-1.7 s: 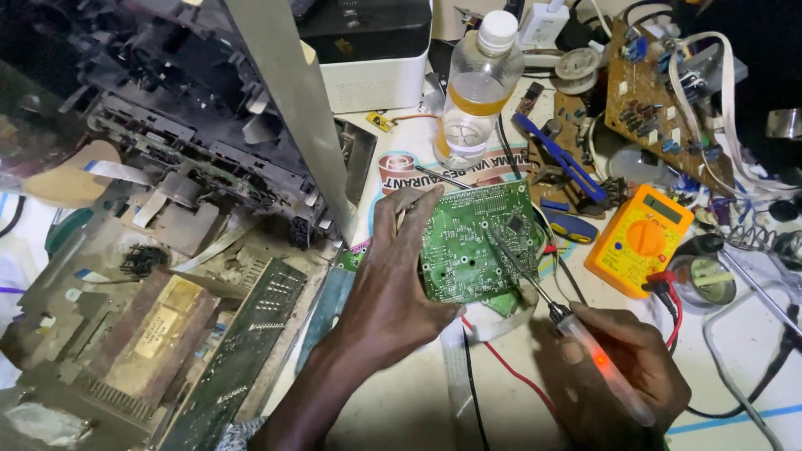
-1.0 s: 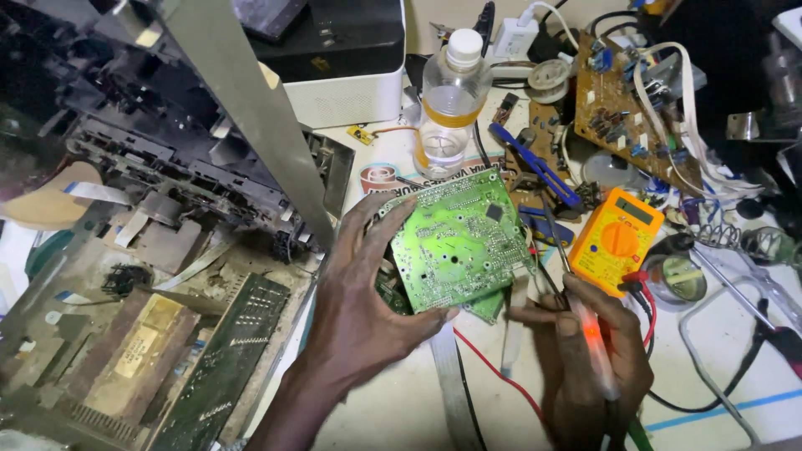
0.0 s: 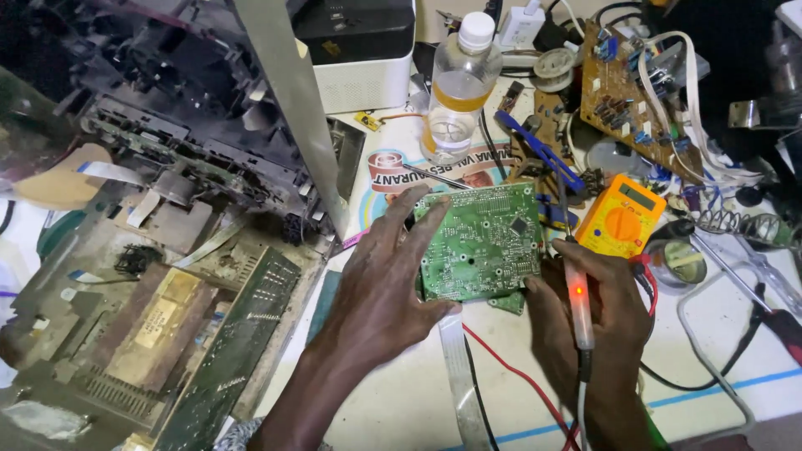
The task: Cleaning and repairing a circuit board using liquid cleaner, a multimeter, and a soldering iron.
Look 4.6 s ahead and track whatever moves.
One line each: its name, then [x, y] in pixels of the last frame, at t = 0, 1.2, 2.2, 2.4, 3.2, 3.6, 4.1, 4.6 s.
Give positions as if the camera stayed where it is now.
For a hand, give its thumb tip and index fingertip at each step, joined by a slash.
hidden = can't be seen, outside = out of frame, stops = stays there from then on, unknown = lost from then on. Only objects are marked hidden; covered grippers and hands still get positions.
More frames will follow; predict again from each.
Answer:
green circuit board with ribbon cables: [479, 243] [472, 247] [477, 263] [485, 268] [582, 284] [550, 283] [498, 239] [489, 235]
soldering iron with clear handle and red light: [578, 291] [573, 302] [582, 319] [612, 333] [712, 348] [668, 348] [563, 312] [603, 348]
left hand: [455, 310]/[441, 197] [414, 307]/[382, 225] [400, 294]/[392, 256] [452, 305]/[417, 254] [444, 269]/[478, 247] [401, 241]/[424, 219] [451, 263]/[465, 234] [518, 313]/[520, 316]
right hand: [532, 283]/[566, 243] [530, 293]/[551, 252] [542, 303]/[567, 270] [558, 301]/[598, 278] [633, 305]/[710, 292] [599, 324]/[657, 291] [511, 298]/[550, 265] [538, 322]/[579, 294]

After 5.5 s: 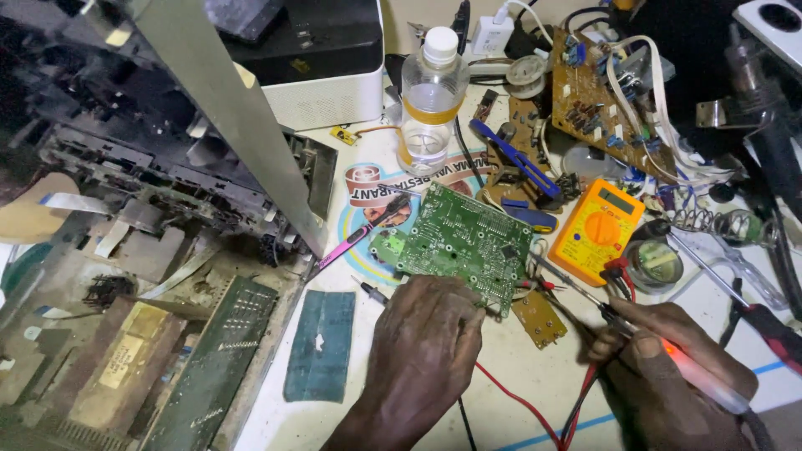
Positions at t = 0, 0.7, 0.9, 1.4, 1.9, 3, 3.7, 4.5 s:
soldering iron with clear handle and red light: [672, 351] [669, 391] [665, 384] [674, 380] [673, 356] [664, 341] stops
left hand: [475, 309]/[477, 308] [477, 308]/[474, 311] [476, 305]/[473, 307] [479, 304]/[475, 303] [475, 302]/[471, 300] [475, 297]/[475, 301] [468, 298]/[458, 282] [490, 333]/[423, 308]
right hand: [633, 333]/[615, 298] [622, 376]/[630, 351] [621, 365]/[625, 343] [621, 376]/[620, 339] [631, 358]/[621, 324] [627, 351]/[611, 321] stops

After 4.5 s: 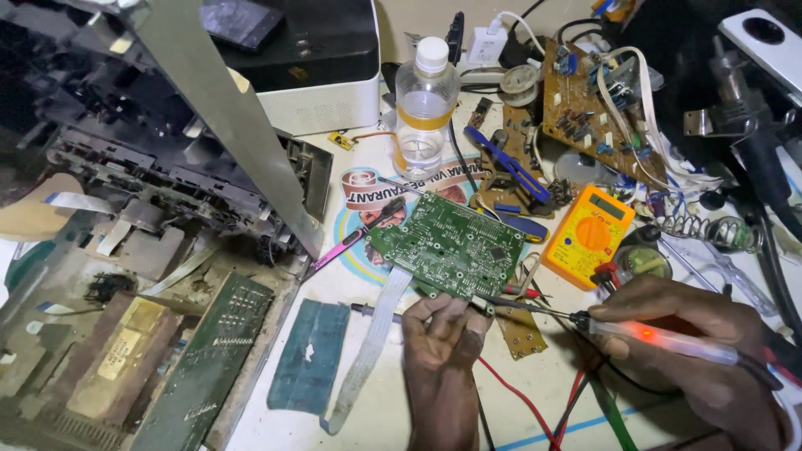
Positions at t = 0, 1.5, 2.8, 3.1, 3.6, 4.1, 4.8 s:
soldering iron with clear handle and red light: [644, 333] [655, 371] [657, 363] [651, 357] [660, 369] [653, 374] [649, 389]
left hand: [478, 330]/[415, 307] [474, 326]/[465, 326] [478, 330]/[463, 310] [472, 328]/[468, 310] [465, 325]/[475, 322] [472, 324]/[466, 321] [469, 328]/[457, 314]
right hand: [613, 345]/[599, 316] [616, 381]/[596, 339] [620, 374]/[597, 336] [628, 371]/[599, 331] [625, 385]/[601, 342] [616, 384]/[594, 345] [623, 398]/[588, 356]

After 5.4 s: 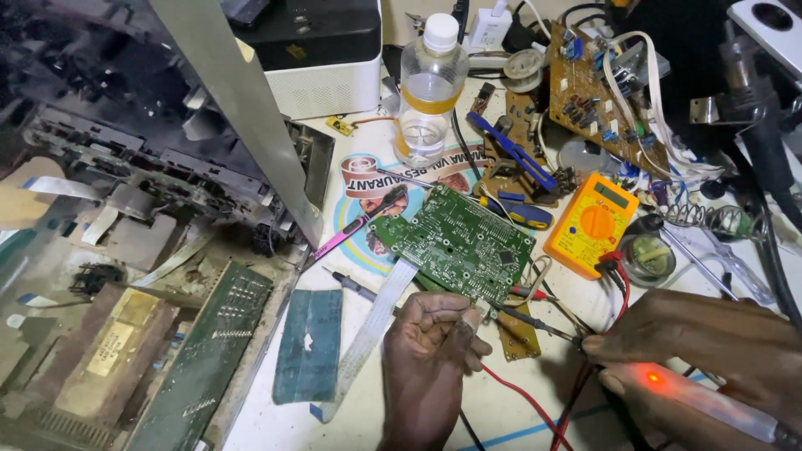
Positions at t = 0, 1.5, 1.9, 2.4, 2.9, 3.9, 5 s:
soldering iron with clear handle and red light: [653, 377] [662, 359] [648, 348] [644, 325] [647, 313] [666, 358] [659, 370]
left hand: [477, 314]/[467, 308] [470, 309]/[467, 302] [471, 306]/[468, 301] [472, 308]/[467, 302] [467, 310]/[469, 302] [456, 315]/[465, 295] [469, 313]/[477, 304]
right hand: [611, 380]/[581, 347] [625, 368]/[603, 326] [615, 356]/[599, 322] [615, 339]/[604, 311] [615, 328]/[604, 302] [628, 367]/[606, 333] [628, 381]/[609, 339]

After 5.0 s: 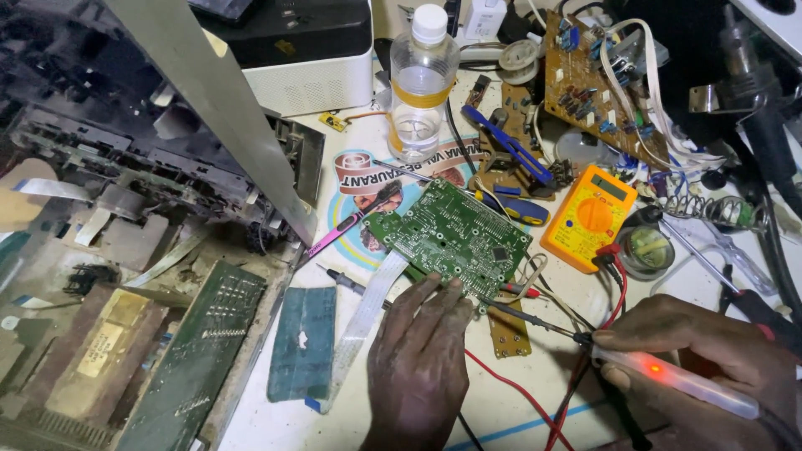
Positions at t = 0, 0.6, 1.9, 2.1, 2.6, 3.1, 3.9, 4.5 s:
soldering iron with clear handle and red light: [655, 368] [656, 374] [648, 359] [646, 358] [649, 362] [639, 357] [635, 365] [646, 361]
left hand: [462, 313]/[469, 303] [454, 315]/[469, 303] [451, 309]/[463, 295] [451, 308]/[463, 294] [448, 309]/[466, 300] [453, 310]/[466, 298] [445, 317]/[460, 301] [398, 277]/[362, 234]
right hand: [624, 380]/[605, 337] [619, 384]/[599, 340] [611, 370]/[599, 330] [608, 368]/[597, 326] [606, 368]/[602, 328] [595, 361]/[592, 325] [595, 368]/[590, 332] [609, 370]/[604, 330]

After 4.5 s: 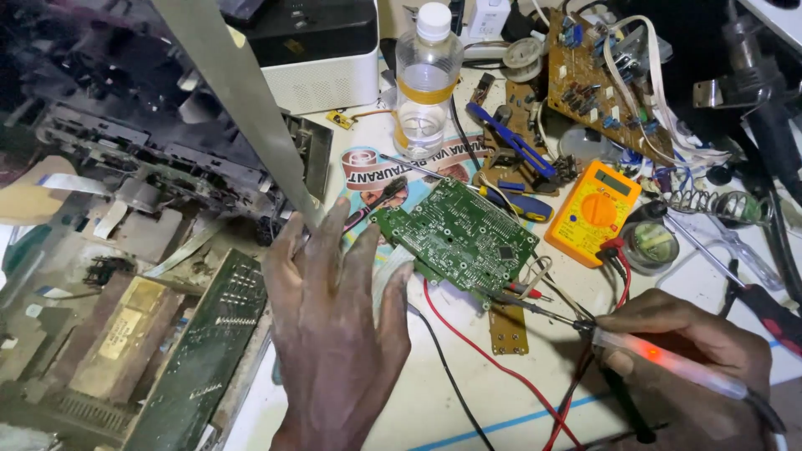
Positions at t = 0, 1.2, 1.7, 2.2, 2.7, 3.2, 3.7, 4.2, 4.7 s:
green circuit board with ribbon cables: [464, 236] [428, 210] [418, 204] stops
soldering iron with clear handle and red light: [648, 351] [644, 280] [605, 280] [601, 277] [602, 276] [603, 279] [609, 280] stops
left hand: [404, 268]/[369, 225] [395, 248]/[368, 199] [386, 246]/[364, 204] [385, 242]/[336, 200] [385, 237]/[356, 200] [386, 244]/[338, 194] [388, 237]/[365, 204] [389, 239]/[335, 200] [388, 242]/[365, 200]
right hand: [611, 360]/[606, 321] [618, 288]/[626, 263] [575, 283]/[587, 260] [568, 282]/[577, 259] [573, 281]/[583, 258] [571, 283]/[582, 263] [574, 284]/[588, 263] [581, 281]/[591, 260] [581, 281]/[590, 263]

